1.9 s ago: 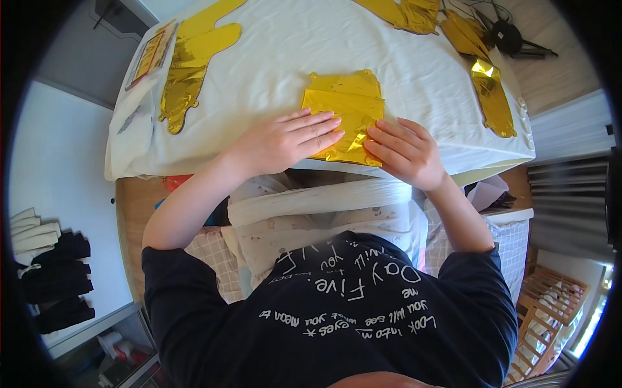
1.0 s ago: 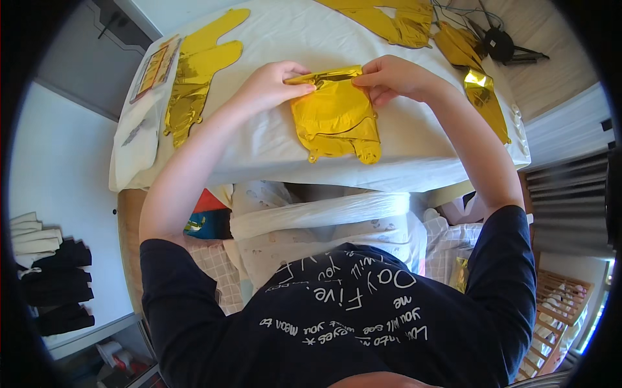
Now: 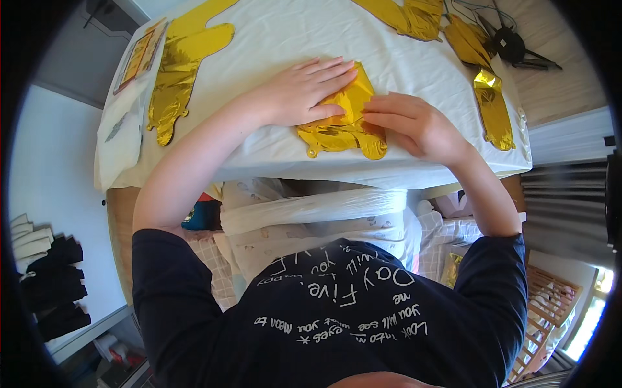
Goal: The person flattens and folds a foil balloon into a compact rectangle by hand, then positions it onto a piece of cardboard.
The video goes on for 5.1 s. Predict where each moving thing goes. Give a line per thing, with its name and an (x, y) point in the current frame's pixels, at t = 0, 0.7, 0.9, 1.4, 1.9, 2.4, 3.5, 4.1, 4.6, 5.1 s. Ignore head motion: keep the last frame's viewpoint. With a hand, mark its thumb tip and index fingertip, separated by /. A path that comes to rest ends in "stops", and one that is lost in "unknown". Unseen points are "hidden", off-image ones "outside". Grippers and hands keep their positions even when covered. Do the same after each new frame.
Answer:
folded gold foil balloon: (345, 113) (341, 107) (343, 108) (335, 105) (335, 103) (335, 100) (343, 101) (344, 99) (345, 99) (339, 103)
left hand: (339, 111)/(353, 71) (336, 129)/(354, 72) (334, 111)/(354, 71) (327, 74)/(341, 41) (331, 90)/(343, 40) (336, 104)/(347, 46) (336, 108)/(351, 79) (335, 107)/(350, 75) stops
right hand: (389, 132)/(371, 115) (371, 117)/(368, 101) (359, 104)/(359, 93) (352, 89)/(347, 72) (348, 86)/(346, 62) (346, 86)/(345, 63) (374, 91)/(366, 76) (374, 121)/(367, 106) (388, 105)/(377, 90) (376, 112)/(365, 100)

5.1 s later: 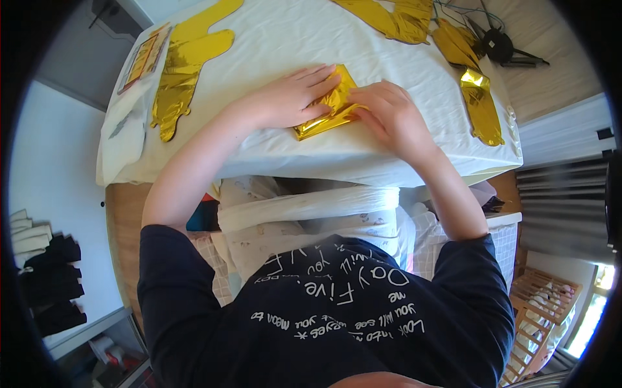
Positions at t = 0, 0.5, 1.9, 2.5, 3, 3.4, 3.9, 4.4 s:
folded gold foil balloon: (330, 102) (331, 99) (318, 110) (323, 102) (327, 101) (330, 108) (336, 131) (337, 134)
left hand: (325, 109)/(337, 76) (321, 105)/(326, 73) (315, 104)/(332, 76) (313, 103)/(331, 69) (315, 108)/(324, 77) (316, 114)/(328, 83) (329, 183)/(341, 101) (311, 151)/(336, 130)
right hand: (364, 109)/(354, 98) (334, 139)/(322, 130) (332, 99)/(329, 87) (335, 134)/(326, 116) (334, 138)/(325, 115) (337, 157)/(327, 126) (349, 157)/(337, 145) (349, 160)/(337, 150)

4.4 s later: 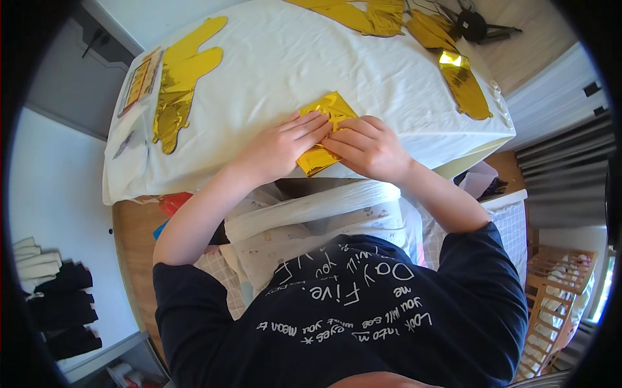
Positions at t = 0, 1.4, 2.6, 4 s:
folded gold foil balloon: (328, 128) (318, 91) (324, 93) (318, 96)
left hand: (307, 149)/(327, 126) (337, 98)/(290, 63) (341, 119)/(304, 68) (317, 133)/(299, 70)
right hand: (343, 152)/(330, 142) (319, 80)/(319, 64) (335, 83)/(322, 73) (338, 105)/(309, 59)

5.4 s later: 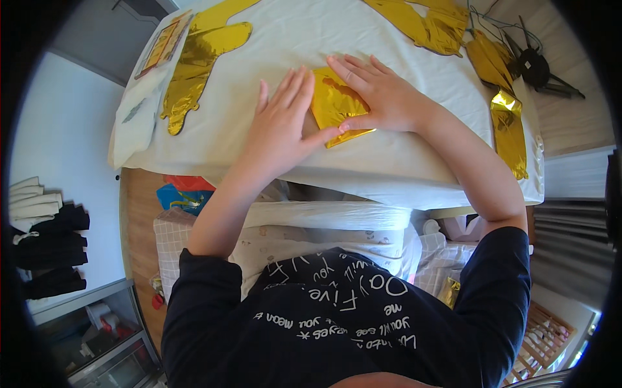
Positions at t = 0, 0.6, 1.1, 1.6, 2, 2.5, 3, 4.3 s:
folded gold foil balloon: (336, 105) (335, 106) (335, 108) (343, 109) (345, 111) (341, 104) (352, 105) (339, 107)
left hand: (336, 131)/(307, 72) (332, 146)/(305, 83) (334, 149)/(305, 81) (354, 121)/(323, 73) (354, 128)/(326, 76) (356, 126)/(325, 76) (357, 124)/(325, 74) (342, 151)/(302, 80)

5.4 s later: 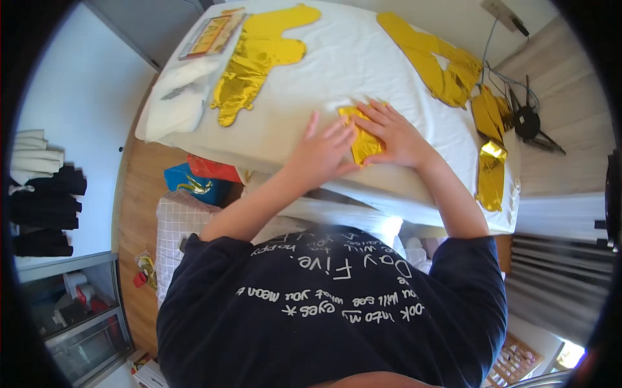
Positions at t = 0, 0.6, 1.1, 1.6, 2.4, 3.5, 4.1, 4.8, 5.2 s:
folded gold foil balloon: (365, 136) (369, 135) (369, 134) (370, 135) (365, 134) (368, 133) (374, 148) (379, 149) (391, 147)
grey cardboard sheet: hidden hidden hidden hidden (222, 27) (311, 125) (345, 148) (345, 155) (345, 155)
left hand: (356, 168)/(351, 130) (245, 229)/(259, 181) (234, 184)/(242, 146) (244, 20)/(238, 21) (216, 24)/(215, 25) (271, 133)/(268, 123) (321, 171)/(315, 146) (365, 121)/(365, 117) (390, 119)/(390, 122)
right hand: (366, 165)/(355, 115) (367, 167)/(359, 117) (366, 166)/(357, 117) (368, 167)/(361, 117) (365, 165)/(356, 117) (363, 161)/(357, 111) (363, 174)/(361, 124) (366, 172)/(371, 124) (376, 171)/(386, 120)

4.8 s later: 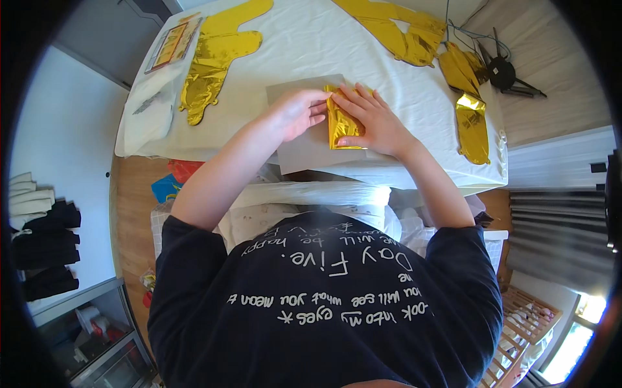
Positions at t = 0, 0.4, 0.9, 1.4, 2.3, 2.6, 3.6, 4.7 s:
folded gold foil balloon: (347, 118) (357, 114) (319, 116) (315, 118) (310, 119) (315, 118) (328, 117) (331, 118)
grey cardboard sheet: (313, 131) (313, 131) (313, 131) (313, 131) (313, 131) (310, 124) (318, 119) (319, 117)
left hand: (328, 93)/(328, 91) (350, 85)/(353, 90) (292, 86)/(310, 89) (294, 105)/(298, 92) (300, 126)/(296, 86) (303, 136)/(297, 91) (342, 125)/(335, 86) (341, 144)/(338, 93)
right hand: (338, 143)/(334, 95) (347, 140)/(348, 88) (311, 143)/(302, 89) unknown

